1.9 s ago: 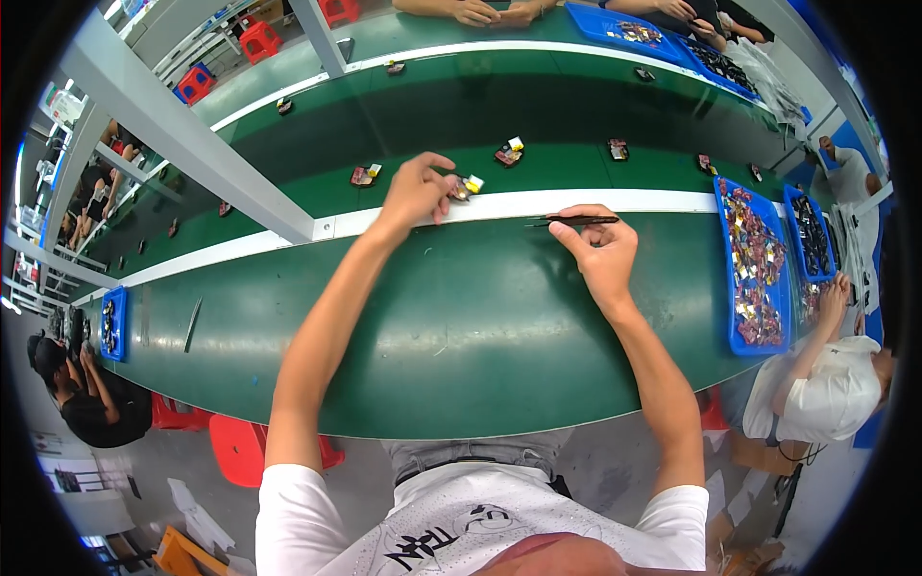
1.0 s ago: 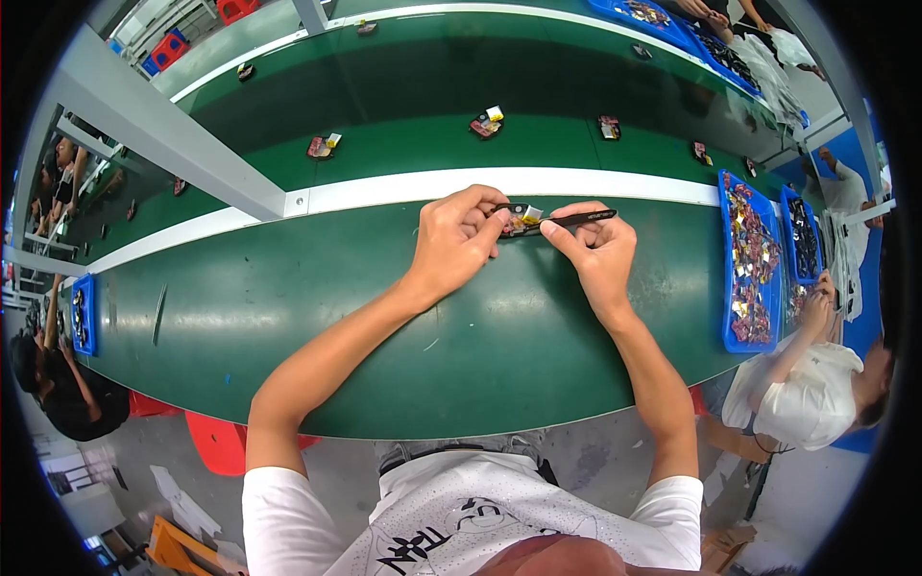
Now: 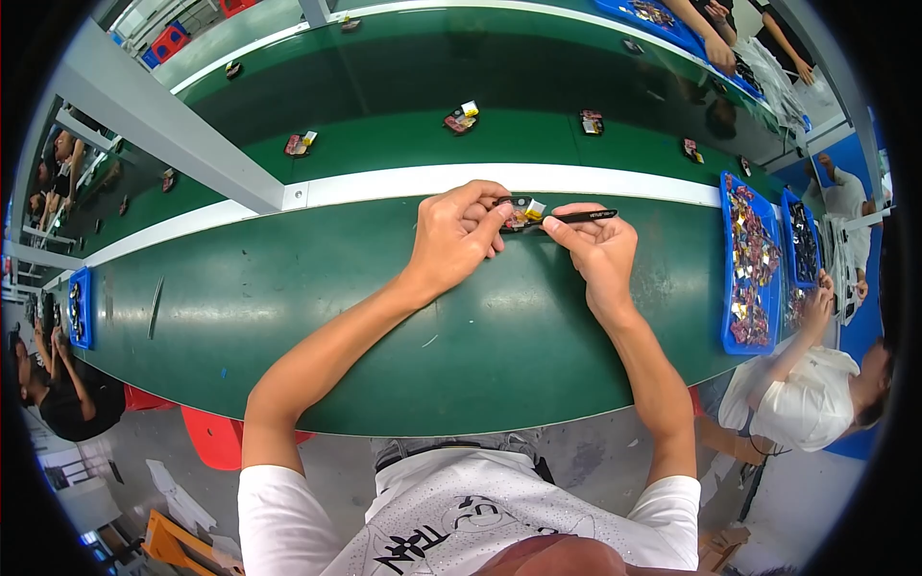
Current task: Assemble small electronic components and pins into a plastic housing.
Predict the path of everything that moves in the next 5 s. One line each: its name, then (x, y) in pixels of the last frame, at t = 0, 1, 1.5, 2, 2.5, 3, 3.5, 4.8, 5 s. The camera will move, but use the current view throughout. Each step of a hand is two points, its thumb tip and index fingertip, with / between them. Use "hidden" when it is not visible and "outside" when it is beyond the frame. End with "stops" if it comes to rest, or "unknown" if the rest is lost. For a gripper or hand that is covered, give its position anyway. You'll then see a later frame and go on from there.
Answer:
black tweezers: (573, 217) (575, 231) (578, 227) (570, 242) (558, 250) (576, 226) (570, 215) (578, 211) (578, 212)
black housing with circuit board and battery: (521, 215) (531, 217) (533, 217) (537, 216) (534, 223) (485, 186) hidden (286, 134) (286, 134)
black housing with circuit board and battery: (591, 122) (591, 122) (591, 122) (591, 122) (591, 122) (591, 122) (591, 122) (536, 182) (545, 189)
left hand: (507, 209)/(507, 199) (507, 204)/(516, 200) (506, 204)/(514, 201) (506, 204)/(516, 202) (516, 217)/(518, 205) (476, 173)/(473, 165) (321, 98)/(309, 94) (513, 159)/(512, 158) (519, 166)/(513, 166)
right hand: (550, 223)/(557, 214) (545, 232)/(552, 225) (548, 230)/(557, 224) (540, 239)/(549, 231) (542, 244)/(543, 243) (557, 222)/(564, 215) (553, 216)/(562, 204) stops

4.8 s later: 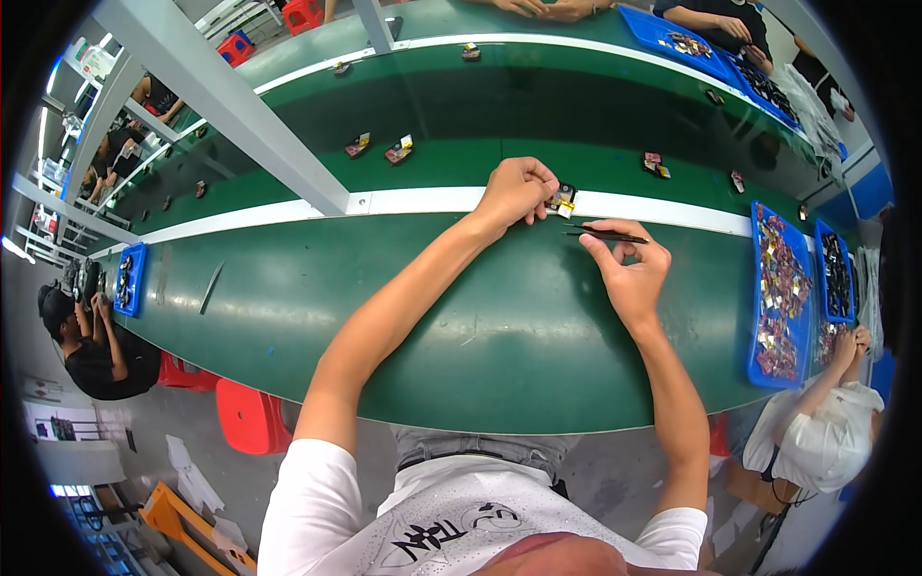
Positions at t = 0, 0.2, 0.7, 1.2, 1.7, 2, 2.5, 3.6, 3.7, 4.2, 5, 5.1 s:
black tweezers: (608, 235) (608, 236) (616, 230) (621, 229) (617, 229) (621, 229) (621, 228) (622, 234) (622, 234) (623, 235) (627, 243) (627, 243)
black housing with circuit board and battery: (560, 199) (566, 204) (571, 202) (588, 212) (585, 211) (587, 209) (591, 211) (589, 212) (590, 212) (591, 213) (618, 210) (625, 211)
left hand: (553, 187)/(552, 186) (558, 193)/(553, 193) (555, 198)/(553, 200) (569, 209)/(569, 209) (568, 208)/(570, 209) (572, 207)/(572, 208) (573, 209)/(572, 206) (574, 204)/(580, 208) (574, 204)/(580, 208) (575, 202)/(582, 205) (579, 220)/(582, 219) (581, 221)/(582, 222)
right hand: (589, 236)/(595, 225) (590, 237)/(597, 225) (596, 234)/(602, 227) (600, 231)/(607, 225) (596, 232)/(605, 225) (599, 229)/(606, 223) (600, 229)/(607, 223) (599, 235)/(604, 230) (599, 235)/(604, 231) (601, 235)/(606, 230) (604, 243)/(612, 238) (604, 245)/(612, 240)

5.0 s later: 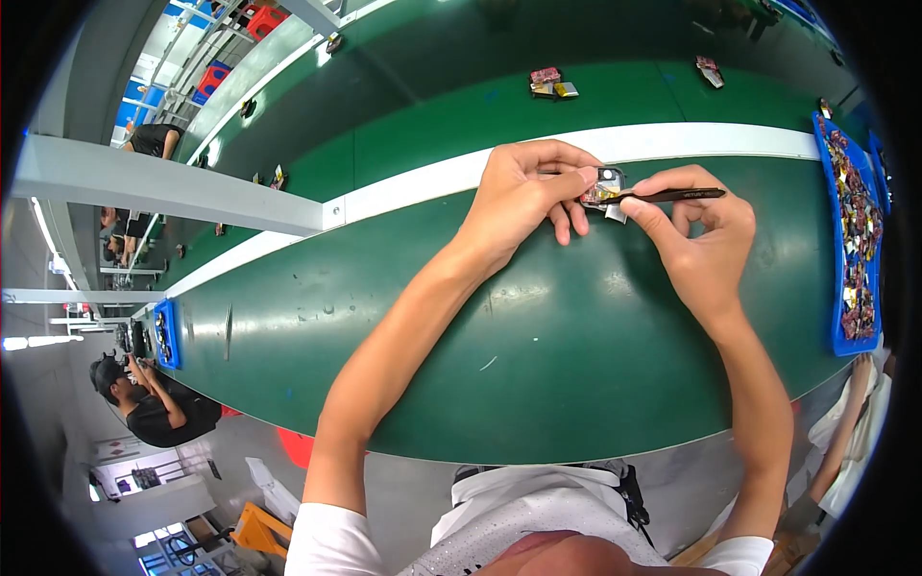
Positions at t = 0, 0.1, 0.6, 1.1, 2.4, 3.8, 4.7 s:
black tweezers: (666, 196) (667, 196) (660, 198) (668, 195) (680, 230) (690, 208) (713, 192)
black housing with circuit board and battery: (605, 190) (615, 190) (611, 194) (616, 198) (654, 200) hidden (343, 99)
black housing with circuit board and battery: (550, 84) (550, 84) (550, 84) (550, 84) (550, 84) (462, 108) (667, 183)
left hand: (592, 173)/(599, 170) (596, 175)/(600, 174) (595, 176)/(600, 175) (599, 176)/(606, 174) (626, 179)/(624, 170) (456, 96)/(452, 90) (629, 163)/(626, 167)
right hand: (635, 200)/(644, 192) (634, 203)/(644, 194) (632, 202)/(643, 201) (635, 201)/(644, 192) (656, 217)/(659, 219) (665, 208)/(677, 197) (684, 198)/(693, 186)

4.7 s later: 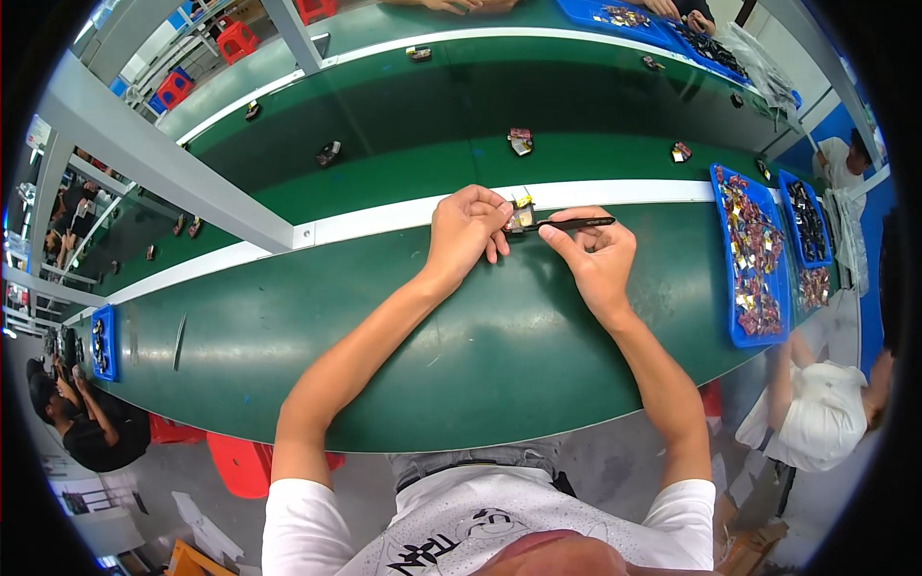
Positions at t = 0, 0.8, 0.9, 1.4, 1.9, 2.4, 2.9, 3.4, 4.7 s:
black tweezers: (571, 223) (577, 222) (578, 223) (584, 222) (583, 230) (587, 228) (588, 238) (585, 240) (596, 231)
black housing with circuit board and battery: (519, 215) (531, 216) (533, 218) (544, 223) (551, 222) (558, 214) (567, 216) (562, 216) (396, 145)
black housing with circuit board and battery: (520, 141) (520, 141) (520, 141) (520, 141) (520, 141) (520, 141) (520, 141) (520, 141) (466, 162)
left hand: (507, 208)/(507, 211) (520, 211)/(515, 213) (520, 211)/(516, 215) (528, 211)/(536, 215) (531, 211)/(540, 213) (529, 204)/(537, 208) (539, 211)/(543, 210) (540, 212)/(539, 203) (449, 154)/(446, 156)
right hand: (546, 229)/(554, 220) (554, 227)/(562, 220) (554, 229)/(562, 222) (557, 230)/(565, 223) (557, 235)/(563, 231) (562, 235)/(570, 226) (564, 238)/(571, 231) (566, 236)/(572, 231) (578, 234)/(586, 224)

